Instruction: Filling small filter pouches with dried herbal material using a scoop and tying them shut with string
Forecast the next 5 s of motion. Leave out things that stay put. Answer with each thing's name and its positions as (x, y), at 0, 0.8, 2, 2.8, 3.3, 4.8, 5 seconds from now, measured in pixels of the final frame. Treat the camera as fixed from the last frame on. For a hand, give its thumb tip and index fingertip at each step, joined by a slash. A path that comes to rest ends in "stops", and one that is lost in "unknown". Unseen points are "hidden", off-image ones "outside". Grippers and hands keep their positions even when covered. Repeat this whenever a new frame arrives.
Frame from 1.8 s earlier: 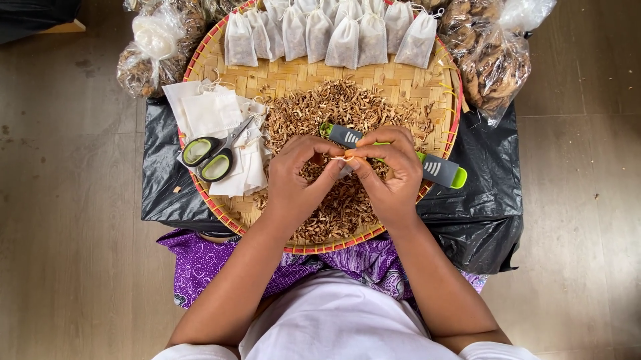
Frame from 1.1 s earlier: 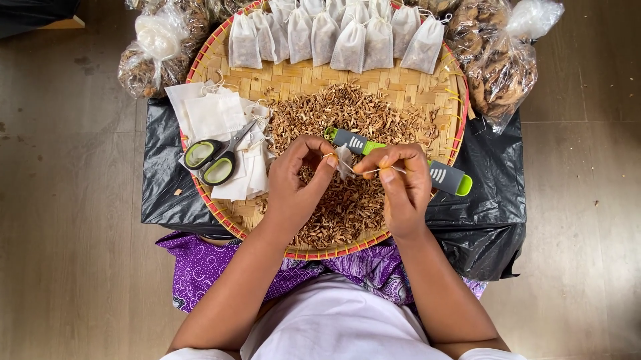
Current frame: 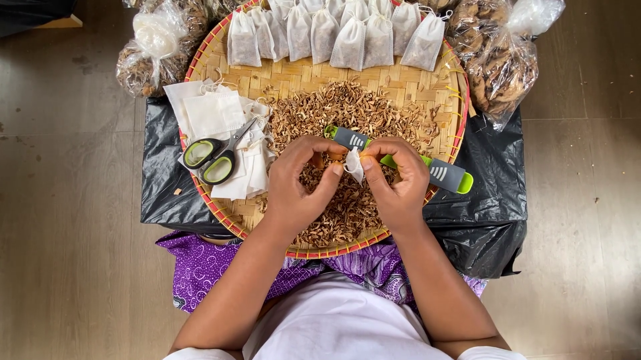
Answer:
small white drawstring filter pouch: (354, 165) (357, 157) (341, 169) (339, 165) (344, 168) (357, 174) (354, 170)
left hand: (337, 162)/(342, 150) (324, 161)/(325, 161) (335, 159)/(332, 157) (330, 151)/(328, 150) (332, 151)/(334, 149) (355, 165)/(349, 153) (353, 166)/(350, 157)

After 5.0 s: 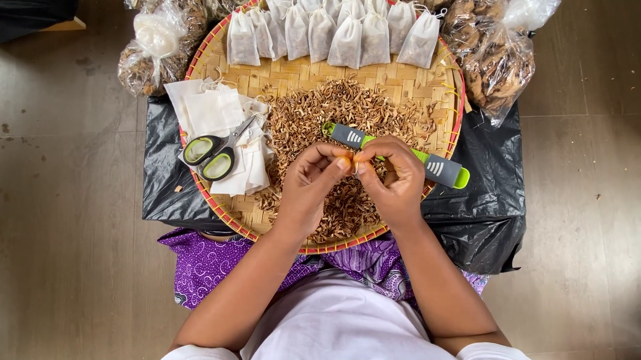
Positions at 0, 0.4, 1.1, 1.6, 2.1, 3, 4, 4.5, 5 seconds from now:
left hand: (350, 165)/(348, 156) (352, 166)/(345, 160) (339, 157)/(326, 144) (346, 163)/(333, 144) (344, 160)/(337, 142) (343, 159)/(335, 144) (346, 160)/(336, 147) stops

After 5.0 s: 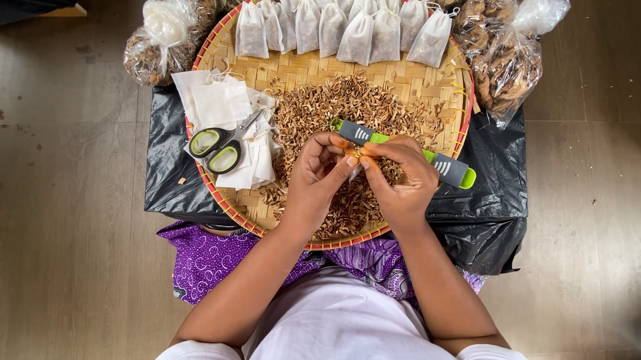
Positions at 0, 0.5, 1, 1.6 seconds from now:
right hand: (365, 154)/(365, 147) (363, 159)/(377, 149) (362, 158)/(369, 166) (362, 164)/(378, 169)

